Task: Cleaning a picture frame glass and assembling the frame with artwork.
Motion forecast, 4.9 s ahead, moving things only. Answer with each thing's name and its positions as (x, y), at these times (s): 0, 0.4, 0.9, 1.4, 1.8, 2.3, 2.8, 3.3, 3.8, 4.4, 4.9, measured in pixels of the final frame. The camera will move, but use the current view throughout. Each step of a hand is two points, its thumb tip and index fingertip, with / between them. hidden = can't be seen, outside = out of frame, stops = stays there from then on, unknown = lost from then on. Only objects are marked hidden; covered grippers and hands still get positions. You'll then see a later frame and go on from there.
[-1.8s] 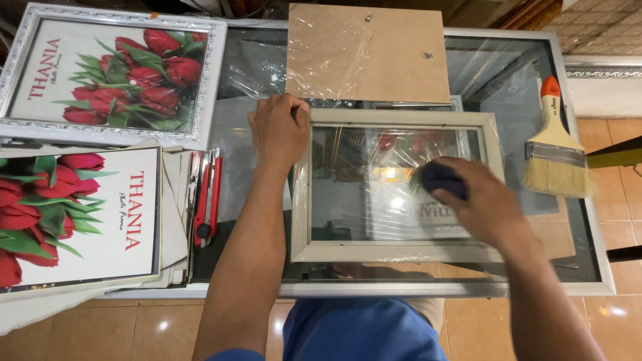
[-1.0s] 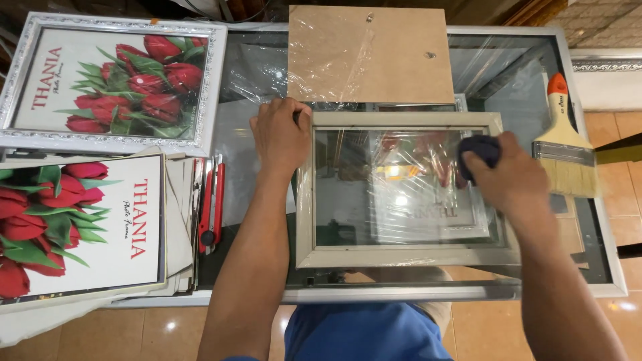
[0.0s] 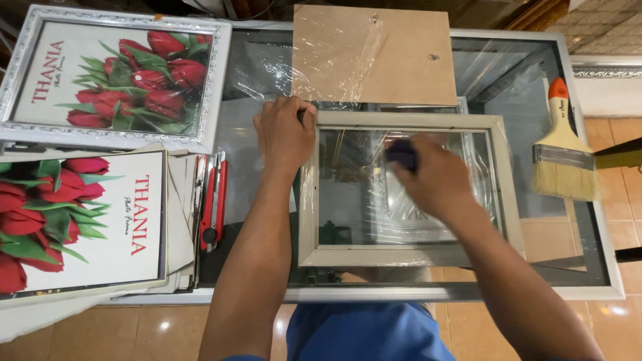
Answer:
dark navy cleaning cloth: (401, 154) (334, 200) (352, 186) (368, 176) (394, 138) (413, 144) (431, 165) (457, 211) (475, 218) (480, 211) (408, 201)
right hand: (395, 167)/(409, 149) (333, 215)/(332, 189) (348, 201)/(345, 172) (369, 191)/(365, 162) (396, 150)/(387, 130) (409, 153)/(404, 128) (434, 171)/(420, 146) (463, 217)/(441, 198) (484, 227)/(460, 207) (490, 234)/(469, 199) (402, 217)/(404, 186)

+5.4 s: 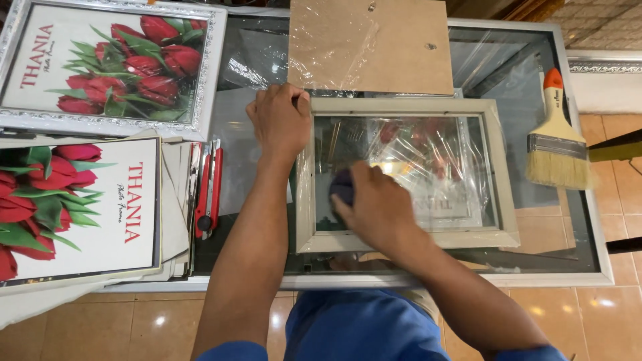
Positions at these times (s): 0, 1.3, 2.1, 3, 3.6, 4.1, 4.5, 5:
dark navy cleaning cloth: (343, 190) (468, 142) (326, 191) (481, 117) (411, 164) (339, 134) (471, 142) (338, 151)
beige picture frame with glass: (404, 173) (397, 175) (397, 176) (396, 179) (406, 178) (393, 180) stops
left hand: (306, 96)/(302, 100) (304, 99)/(301, 100) (303, 101)/(301, 102) (314, 118)/(304, 100) (429, 183)/(420, 129) (335, 148)/(321, 121) (458, 152)/(458, 127) (324, 169)/(319, 133)
right hand: (335, 197)/(357, 182) (459, 140)/(489, 135) (333, 209)/(325, 181) (480, 122)/(486, 103) (429, 176)/(428, 168) (468, 109)/(467, 104) (496, 100)/(468, 104) (472, 113)/(464, 109)

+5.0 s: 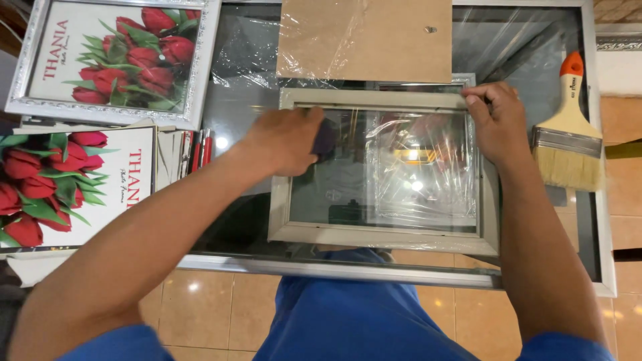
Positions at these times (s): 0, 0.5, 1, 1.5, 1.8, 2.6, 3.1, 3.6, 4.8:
dark navy cleaning cloth: (324, 138) (456, 159) (363, 169) (428, 166) (466, 169) (464, 170) (315, 185) (451, 180) (461, 191)
left hand: (309, 157)/(306, 120) (435, 169)/(444, 138) (350, 185)/(362, 147) (414, 180)/(420, 146) (446, 184)/(460, 148) (445, 187)/(457, 149) (304, 204)/(308, 164) (431, 193)/(444, 157) (446, 200)/(456, 169)
right hand: (470, 100)/(463, 96) (483, 90)/(463, 90) (470, 100)/(460, 94) (474, 92)/(462, 90) (482, 89)/(461, 90) (481, 85)/(458, 89) (470, 95)/(457, 92) stops

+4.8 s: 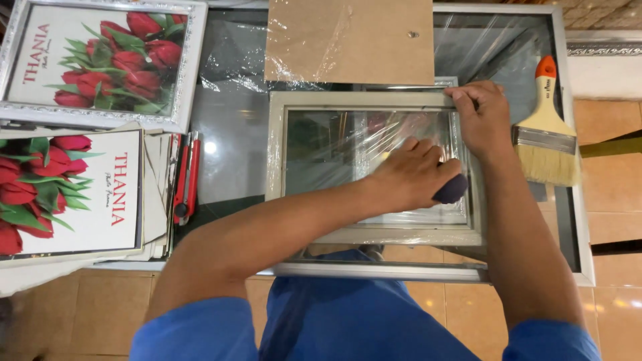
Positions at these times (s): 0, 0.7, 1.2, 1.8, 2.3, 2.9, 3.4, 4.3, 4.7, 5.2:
dark navy cleaning cloth: (450, 189) (434, 212) (395, 205) (479, 183) (322, 161) (469, 151) (316, 128) (319, 131) (419, 132) (374, 145)
left hand: (437, 197)/(445, 167) (407, 207)/(433, 191) (375, 212)/(394, 185) (460, 193)/(464, 166) (314, 178)/(305, 144) (449, 162)/(450, 138) (314, 146)/(297, 116) (317, 147)/(303, 113) (409, 149)/(405, 120) (370, 165)/(367, 128)
right hand: (457, 93)/(447, 90) (457, 93)/(450, 92) (459, 92)/(448, 90) (457, 98)/(448, 91) (461, 100)/(452, 95) (459, 99)/(450, 91) (464, 101)/(454, 96) (467, 96)/(455, 93) (479, 85)/(454, 89) (473, 87)/(452, 90)

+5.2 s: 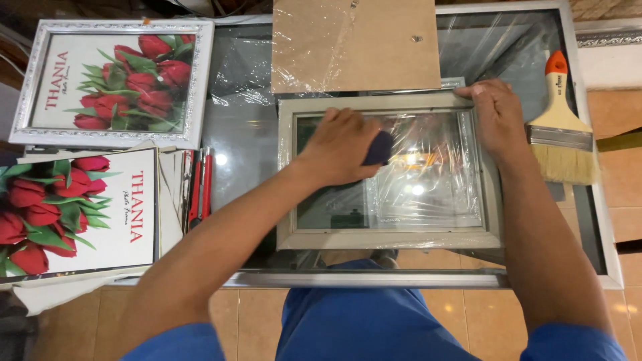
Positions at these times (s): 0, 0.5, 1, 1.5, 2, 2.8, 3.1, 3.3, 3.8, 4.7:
dark navy cleaning cloth: (379, 148) (444, 156) (379, 166) (419, 171) (411, 177) (472, 181) (402, 202) (323, 210) (445, 184) (345, 171)
left hand: (377, 168)/(372, 132) (438, 171)/(436, 138) (375, 186)/(378, 140) (413, 191)/(408, 157) (405, 195)/(402, 160) (460, 199)/(463, 162) (394, 218)/(393, 185) (320, 227)/(314, 194) (433, 203)/(436, 167) (338, 187)/(336, 151)
right hand: (477, 85)/(455, 90) (478, 84)/(455, 87) (471, 90)/(455, 92) stops

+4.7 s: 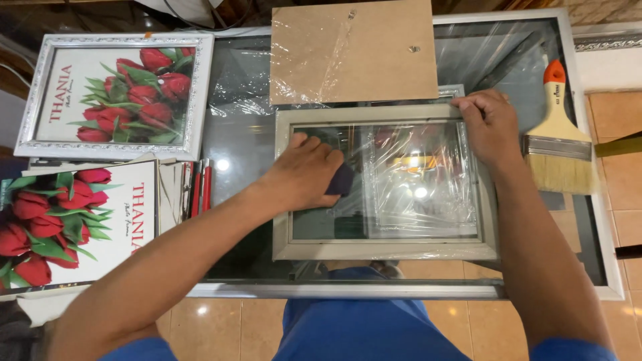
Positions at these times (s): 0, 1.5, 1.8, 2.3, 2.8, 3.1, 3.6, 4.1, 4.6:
dark navy cleaning cloth: (341, 180) (472, 136) (384, 148) (357, 154) (461, 149) (343, 170) (411, 164) (422, 173) (329, 196)
left hand: (335, 197)/(332, 161) (461, 153)/(456, 119) (382, 168)/(374, 133) (357, 174)/(346, 140) (452, 165)/(442, 139) (341, 190)/(335, 155) (406, 182)/(399, 152) (414, 186)/(408, 158) (325, 213)/(316, 180)
right hand: (463, 103)/(454, 101) (498, 91)/(456, 98) (483, 95)/(454, 101) (484, 91)/(453, 100) (488, 93)/(453, 100) (485, 94)/(455, 102) (484, 91)/(454, 100) (463, 102)/(454, 105) (463, 102)/(453, 103)

